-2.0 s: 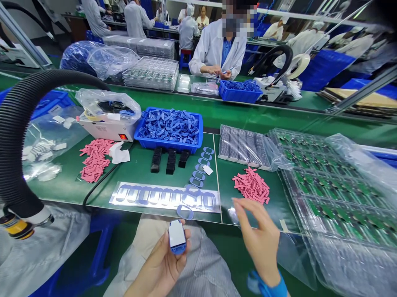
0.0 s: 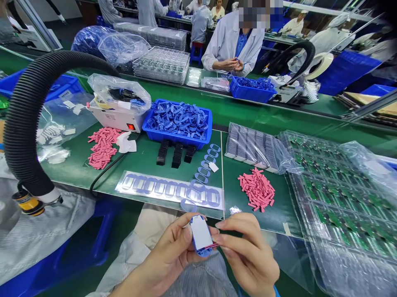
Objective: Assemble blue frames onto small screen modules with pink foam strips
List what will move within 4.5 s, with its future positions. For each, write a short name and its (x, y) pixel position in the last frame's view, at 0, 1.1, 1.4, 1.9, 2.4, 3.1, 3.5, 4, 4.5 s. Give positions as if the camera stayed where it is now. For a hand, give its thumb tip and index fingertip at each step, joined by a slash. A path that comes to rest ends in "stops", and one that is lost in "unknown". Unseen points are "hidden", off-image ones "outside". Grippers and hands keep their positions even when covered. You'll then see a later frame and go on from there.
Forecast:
blue screen module with white back: (201, 234) (194, 237) (195, 234) (193, 240) (194, 239) (203, 235) (174, 214) (184, 206) (199, 209)
pink foam strip: (212, 246) (206, 241) (205, 238) hidden hidden hidden hidden hidden hidden
thin blue oval frame: (189, 206) (189, 206) (189, 206) (189, 206) (189, 206) (189, 206) (189, 206) (199, 211) (209, 210)
left hand: (192, 226)/(203, 219) (188, 244)/(185, 223) (180, 249)/(187, 225) (185, 251)/(194, 243) (190, 253)/(205, 249) (195, 246)/(209, 233) (170, 209)/(177, 207) (182, 203)/(187, 201) (198, 204)/(202, 200)
right hand: (227, 239)/(214, 238) (203, 259)/(204, 229) (200, 246)/(204, 228) (196, 253)/(201, 240) (197, 252)/(200, 236) (213, 244)/(210, 226) (204, 224)/(201, 210) (209, 221)/(203, 211) (210, 217)/(208, 204)

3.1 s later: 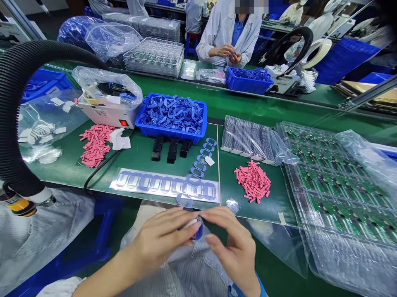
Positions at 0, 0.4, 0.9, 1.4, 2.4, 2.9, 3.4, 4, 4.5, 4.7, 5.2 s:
blue screen module with white back: (196, 229) (168, 209) (178, 201) (194, 204) (195, 193) (69, 251) (19, 247) (45, 244) (71, 211) (70, 218) (106, 218)
thin blue oval frame: (184, 200) (184, 200) (194, 205) (205, 204) (134, 214) (97, 219) (69, 220) (73, 218) (84, 228) (88, 225) (140, 215)
left hand: (189, 240)/(202, 226) (163, 204)/(171, 202) (176, 198)/(182, 196) (192, 198)/(197, 195) (194, 188)/(199, 184) (63, 251)/(75, 240) (14, 245)/(20, 238) (49, 239)/(46, 235) (68, 212)/(71, 204) (69, 219)/(73, 209) (96, 213)/(114, 203)
right hand: (206, 237)/(203, 220) (199, 218)/(196, 204) (204, 215)/(198, 205) (205, 211)/(203, 198) (225, 227)/(226, 205) (98, 217)/(88, 223) (71, 211)/(58, 222) (74, 206)/(65, 216) (87, 222)/(79, 230) (95, 219)/(82, 226) (155, 206)/(138, 213)

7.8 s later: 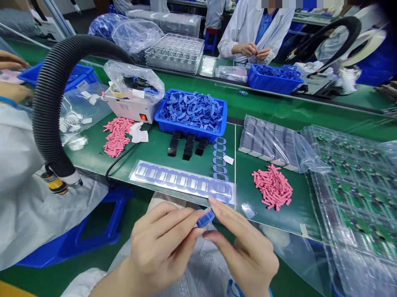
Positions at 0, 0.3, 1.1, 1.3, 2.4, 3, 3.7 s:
blue screen module with white back: (205, 219) (209, 235) (208, 232) (210, 232) (209, 221) (216, 223) (216, 229)
thin blue oval frame: (207, 222) (210, 238) (208, 236) (211, 234) (210, 224) (216, 226) hidden
left hand: (194, 225)/(207, 221) (195, 237)/(204, 231) (207, 245)/(204, 231) (212, 249)/(209, 232) (204, 224)/(202, 224) (212, 228)/(213, 222) (207, 233)/(214, 223)
right hand: (208, 228)/(211, 208) (212, 234)/(204, 228) (211, 234)/(216, 228) (209, 233)/(217, 227) (218, 222)/(213, 219) (214, 223)/(216, 221) (225, 231)/(222, 225)

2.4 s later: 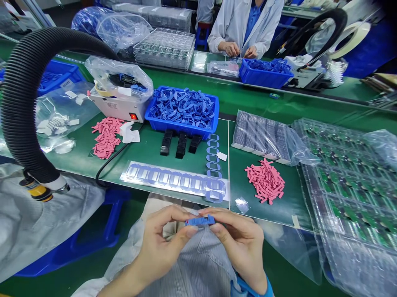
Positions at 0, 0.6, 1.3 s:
blue screen module with white back: (200, 221) (207, 223) (207, 228)
left hand: (195, 225)/(193, 225) (203, 228)/(204, 222) (198, 233)/(204, 223)
right hand: (209, 221)/(203, 219) (205, 222)/(207, 220) (217, 229)/(212, 225)

